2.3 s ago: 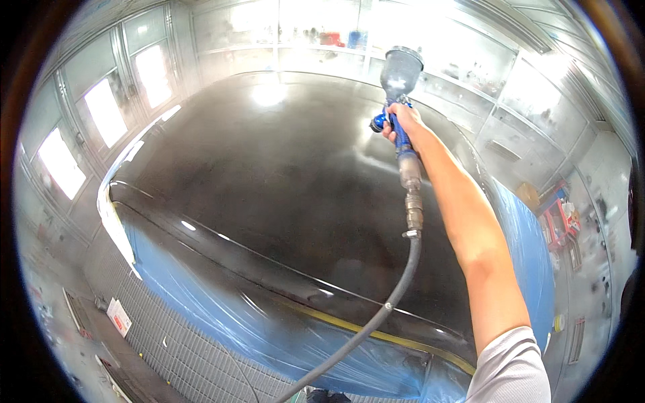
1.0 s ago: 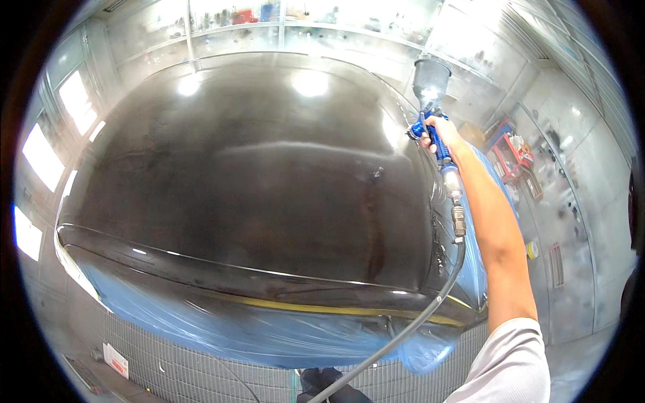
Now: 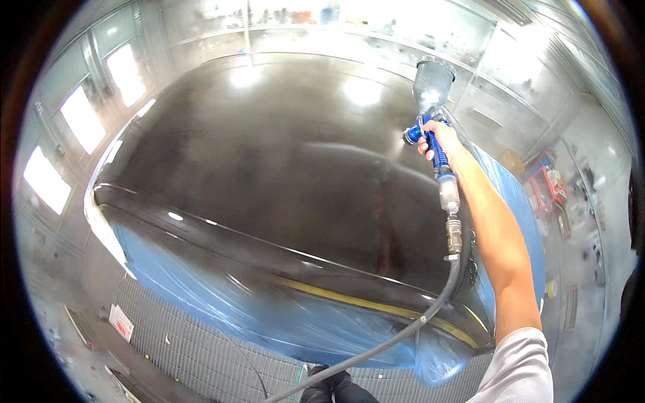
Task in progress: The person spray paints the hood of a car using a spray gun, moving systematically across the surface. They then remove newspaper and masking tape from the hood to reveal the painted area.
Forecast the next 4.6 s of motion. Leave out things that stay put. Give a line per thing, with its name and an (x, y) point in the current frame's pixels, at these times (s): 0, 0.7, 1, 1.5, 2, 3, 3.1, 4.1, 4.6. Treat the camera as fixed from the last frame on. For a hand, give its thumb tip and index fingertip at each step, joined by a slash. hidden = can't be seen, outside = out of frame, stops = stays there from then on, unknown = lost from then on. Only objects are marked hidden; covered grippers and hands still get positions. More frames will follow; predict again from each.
blue spray gun with paint cup: (430, 121) (319, 95) (389, 117) (476, 162) (502, 182) (312, 108) (307, 107) (479, 194) (507, 215)
gray air hose: (388, 344) (338, 348) (375, 358) (403, 372) (398, 373) (310, 376) (308, 376) outside (373, 401)
right hand: (424, 126)/(423, 132) (311, 99)/(312, 107) (384, 127)/(383, 134) (471, 170)/(470, 176) (495, 190)/(495, 194) (301, 117)/(303, 124) (294, 116)/(296, 123) (476, 206)/(475, 211) (499, 224)/(499, 228)

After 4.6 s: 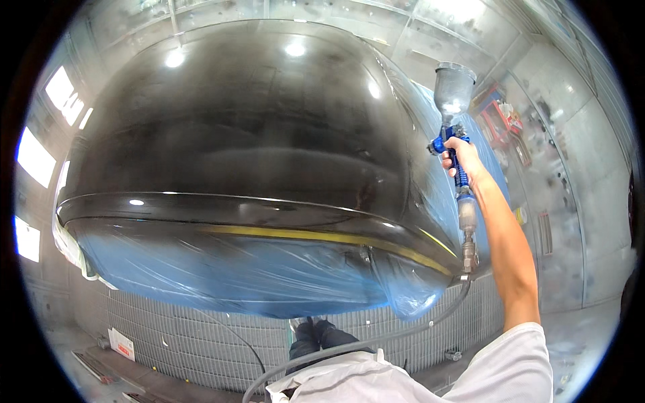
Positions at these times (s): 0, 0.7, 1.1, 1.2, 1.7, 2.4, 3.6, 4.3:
blue spray gun with paint cup: (451, 132) (284, 89) (206, 102) (229, 107) (394, 143) (448, 171) (357, 179) (467, 234)
gray air hose: (358, 346) (283, 362) (281, 380) (283, 376) (324, 374) (339, 368) (314, 393) (310, 375)
left hand: outside outside outside outside outside (252, 402)/outside outside (224, 388)/(221, 391)
right hand: (444, 142)/(445, 146) (277, 103)/(279, 108) (202, 114)/(205, 121) (226, 122)/(228, 129) (395, 156)/(393, 161) (444, 181)/(444, 186) (359, 194)/(358, 200) (460, 244)/(458, 248)

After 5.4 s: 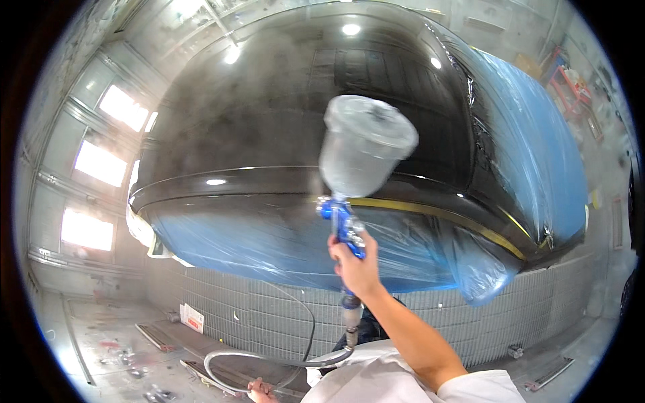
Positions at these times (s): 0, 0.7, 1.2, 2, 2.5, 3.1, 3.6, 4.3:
blue spray gun with paint cup: (346, 207) (509, 253) (556, 223) (545, 210) (551, 230) (522, 270) (505, 258) (535, 271)
gray air hose: (262, 358) (323, 341) (369, 352) (460, 379) (468, 340) (365, 354) (361, 347) (424, 330)
left hand: (256, 380)/(256, 380) (272, 355)/(267, 360) (286, 361)/(285, 359) (332, 362)/(325, 360) (344, 347)/(342, 344) (301, 320)/(298, 324) (300, 308)/(295, 310) (340, 326)/(336, 323)
right hand: (335, 246)/(339, 226) (487, 275)/(486, 271) (550, 240)/(545, 232) (545, 218)/(540, 221) (546, 235)/(545, 237) (512, 284)/(513, 269) (496, 276)/(494, 272) (527, 279)/(527, 280)

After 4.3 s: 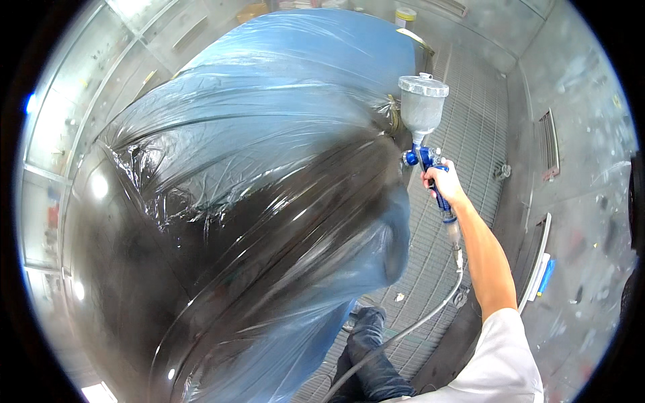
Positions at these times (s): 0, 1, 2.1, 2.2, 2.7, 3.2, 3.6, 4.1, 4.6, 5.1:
blue spray gun with paint cup: (423, 155) (440, 243) hidden hidden hidden (546, 278) (512, 227) (445, 174) (419, 208) (428, 201)
gray air hose: (398, 337) (400, 395) outside outside (434, 375) (431, 350) (389, 352) (355, 331) (382, 310) (416, 288)
left hand: outside outside outside outside outside (356, 389)/(362, 389) outside (375, 368)/(384, 367) (390, 333)/(396, 337) (411, 328)/(415, 333)
right hand: (427, 175)/(429, 174) (457, 326)/(417, 268) unknown

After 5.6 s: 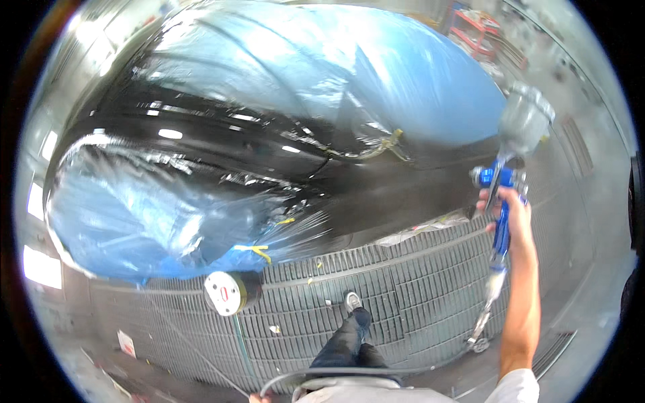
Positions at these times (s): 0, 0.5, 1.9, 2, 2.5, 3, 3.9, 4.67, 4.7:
blue spray gun with paint cup: (504, 175) (467, 92) (428, 162) (438, 164) (467, 192) (498, 174) (541, 182) (565, 184) (566, 184)
gray air hose: (368, 371) (423, 377) (364, 377) (367, 375) (361, 372) (403, 368) (421, 352) (419, 316) (420, 318)
left hand: (263, 388)/(257, 392) outside (288, 400)/outside (288, 401)/outside (291, 398)/(293, 401) (310, 394)/(308, 394) (349, 364)/(340, 367) (365, 348)/(354, 353) (365, 349)/(354, 353)
right hand: (500, 190)/(488, 190) (483, 104)/(469, 108) (440, 192)/(433, 196) (444, 191)/(442, 198) (464, 222)/(460, 215) (502, 195)/(500, 198) (546, 198)/(539, 194) (561, 188)/(558, 187) (562, 189)/(558, 187)

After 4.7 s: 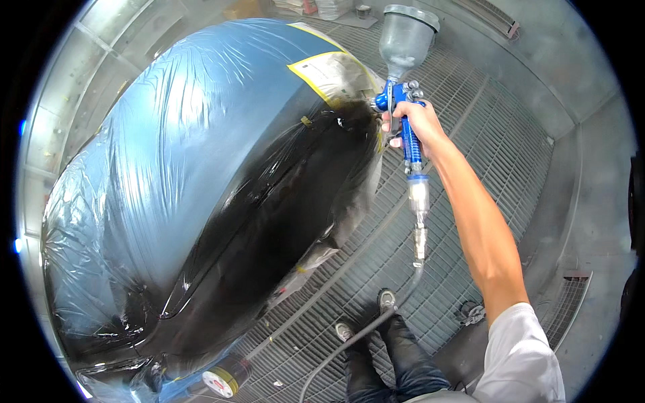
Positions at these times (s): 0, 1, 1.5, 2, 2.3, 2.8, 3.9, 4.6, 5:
blue spray gun with paint cup: (399, 94) (412, 186) (385, 251) (388, 123) (349, 176) (245, 292) (188, 371) (303, 263) (377, 178)
gray air hose: (360, 333) (357, 327) (372, 349) (384, 320) (382, 335) (343, 369) (311, 398) (352, 348) (359, 322)
left hand: (306, 395)/(304, 398) (310, 384)/(307, 384) (310, 390)/(305, 389) (312, 390)/(309, 392) (312, 398)/(312, 402) outside outside outside (306, 384)/(307, 385)
right hand: (394, 112)/(388, 112) (409, 208)/(404, 203) (391, 266)/(381, 248) (396, 151)/(393, 144) (362, 203)/(360, 198) (264, 315)/(266, 311) (206, 384)/(200, 377) (320, 288)/(318, 283) (381, 202)/(378, 202)

